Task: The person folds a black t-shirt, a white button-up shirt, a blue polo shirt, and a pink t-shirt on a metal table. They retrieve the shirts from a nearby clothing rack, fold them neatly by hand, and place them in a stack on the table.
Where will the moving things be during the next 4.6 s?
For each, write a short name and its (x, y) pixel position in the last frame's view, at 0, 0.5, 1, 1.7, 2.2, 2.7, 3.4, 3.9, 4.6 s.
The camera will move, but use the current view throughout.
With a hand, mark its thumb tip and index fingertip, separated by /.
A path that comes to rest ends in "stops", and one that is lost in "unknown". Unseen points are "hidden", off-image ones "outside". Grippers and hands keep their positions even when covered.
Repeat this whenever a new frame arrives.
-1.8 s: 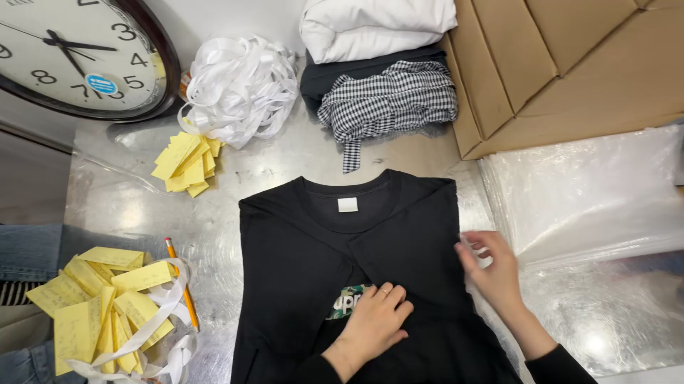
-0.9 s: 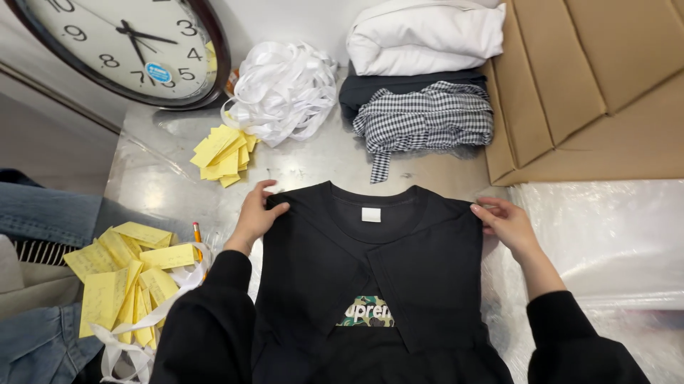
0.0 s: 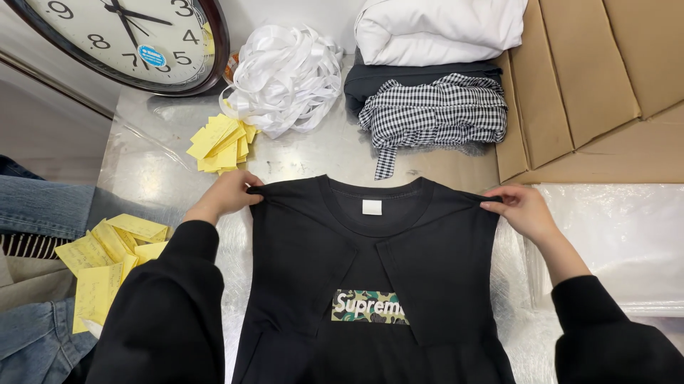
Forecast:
black t-shirt with camouflage logo: (372, 297) (368, 307) (367, 301) (369, 324) (368, 332) (366, 360) outside (369, 357) (372, 356)
left hand: (263, 202)/(264, 191) (249, 248)/(254, 241) (261, 247)/(271, 237) (255, 257)/(265, 249) (271, 265)/(266, 250) (251, 303)/(244, 290) (236, 343)/(239, 325) (260, 295)/(264, 294) (259, 309)/(262, 289)
right hand: (481, 205)/(483, 192) (495, 244)/(492, 239) (487, 233)/(483, 234) (469, 251)/(461, 242) (465, 265)/(468, 258) (482, 299)/(492, 287) (496, 326)/(478, 309) (478, 291)/(457, 277) (475, 295)/(470, 276)

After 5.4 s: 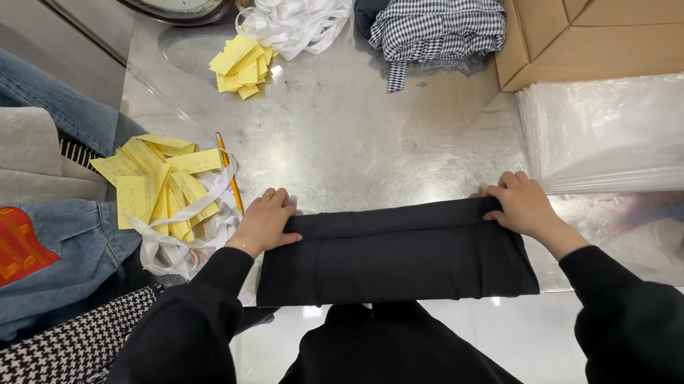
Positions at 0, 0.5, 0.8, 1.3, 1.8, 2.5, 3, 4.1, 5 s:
black t-shirt with camouflage logo: (395, 254) (392, 265) (388, 266) (385, 256) (386, 247) (389, 246) (389, 247) (390, 264) (387, 265)
left hand: (298, 239)/(290, 218) (286, 258)/(286, 238) (287, 250)/(287, 249) (288, 241)/(277, 222) (287, 233)/(254, 223) (266, 296)/(256, 299) (246, 293)/(240, 298) (288, 256)/(285, 241) (292, 258)/(277, 242)
right hand: (488, 216)/(490, 195) (497, 252)/(494, 227) (488, 250)/(487, 218) (486, 214)/(496, 200) (485, 198)/(512, 173) (525, 275)/(531, 285) (543, 274)/(548, 280) (499, 230)/(484, 212) (501, 233)/(498, 216)

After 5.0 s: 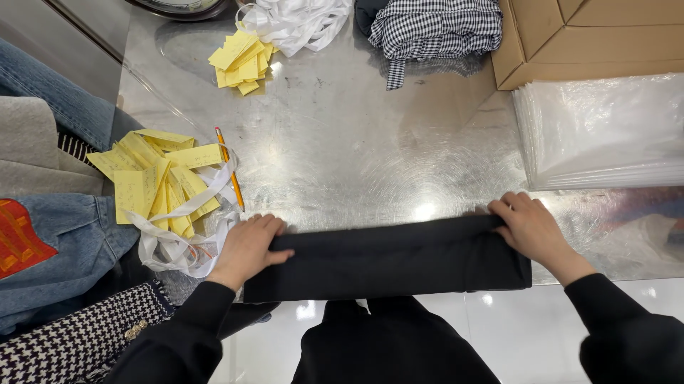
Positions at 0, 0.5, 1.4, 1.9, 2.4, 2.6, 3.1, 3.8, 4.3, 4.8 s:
black t-shirt with camouflage logo: (387, 260) (390, 262) (391, 259) (395, 260) (386, 266) (391, 269) (392, 269) (399, 264) (395, 248) (392, 246)
left hand: (292, 254)/(276, 238) (285, 264)/(274, 253) (295, 267)/(284, 249) (308, 256)/(300, 240) (288, 265)/(291, 254) (296, 266)/(288, 258) (287, 276)/(286, 248) (299, 252)/(284, 245) (297, 250)/(296, 225) (301, 250)/(291, 248)
right hand: (497, 229)/(494, 212) (498, 265)/(501, 245) (501, 249)/(498, 236) (498, 241)/(496, 219) (508, 265)/(507, 247) (508, 265)/(507, 257) (498, 268)/(507, 256) (505, 251)/(514, 247) (508, 237)/(501, 217) (508, 247)/(509, 243)

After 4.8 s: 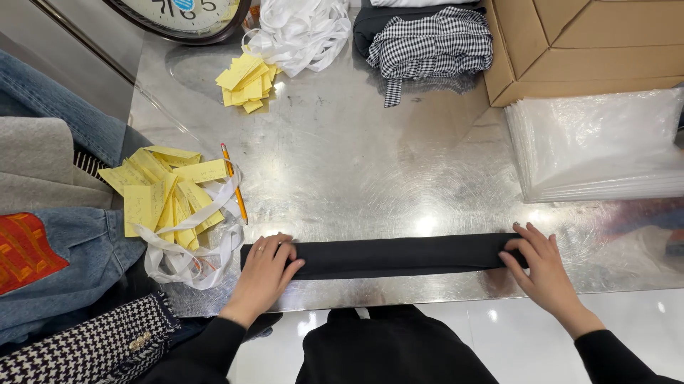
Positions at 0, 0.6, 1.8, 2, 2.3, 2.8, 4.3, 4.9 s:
black t-shirt with camouflage logo: (390, 257) (393, 265) (487, 248) (455, 243) (479, 250) (489, 248) outside outside
left hand: (302, 262)/(291, 260) (338, 287)/(319, 265) (575, 286)/(554, 263) (521, 295)/(532, 282) (470, 275)/(455, 223) (430, 281)/(454, 240) (389, 3)/outside (394, 24)/(357, 5)
right hand: (505, 258)/(506, 254) (469, 275)/(471, 260) (449, 250)/(431, 257) (435, 255)/(421, 258) (409, 271)/(398, 271) (591, 262)/(579, 259) outside (500, 10)/outside

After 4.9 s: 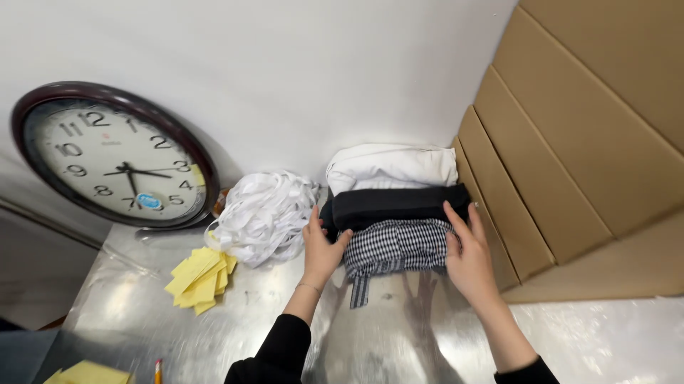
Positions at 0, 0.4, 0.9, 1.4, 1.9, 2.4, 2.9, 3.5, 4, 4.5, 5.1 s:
left hand: (349, 231)/(314, 208) (316, 348)/(308, 318) outside outside outside outside unknown
right hand: (451, 234)/(446, 200) (463, 372)/(457, 340) outside outside outside unknown

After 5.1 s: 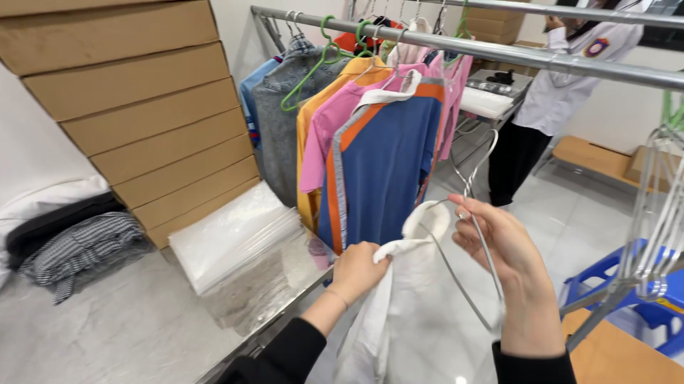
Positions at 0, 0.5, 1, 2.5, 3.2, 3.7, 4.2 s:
white button-up shirt: (379, 309) (410, 290) (412, 259) outside outside outside (154, 349)
silver wire hanger: (470, 240) (614, 184) (627, 183) hidden hidden hidden hidden
left hand: (389, 258)/(382, 258) (423, 203)/(415, 220) (418, 173)/(419, 181) outside outside outside outside
right hand: (462, 204)/(449, 198) (622, 145)/(624, 138) (637, 165)/(628, 156) (228, 359)/(199, 376) (322, 313)/(312, 311) (306, 278)/(306, 273) (165, 222)/(169, 226)

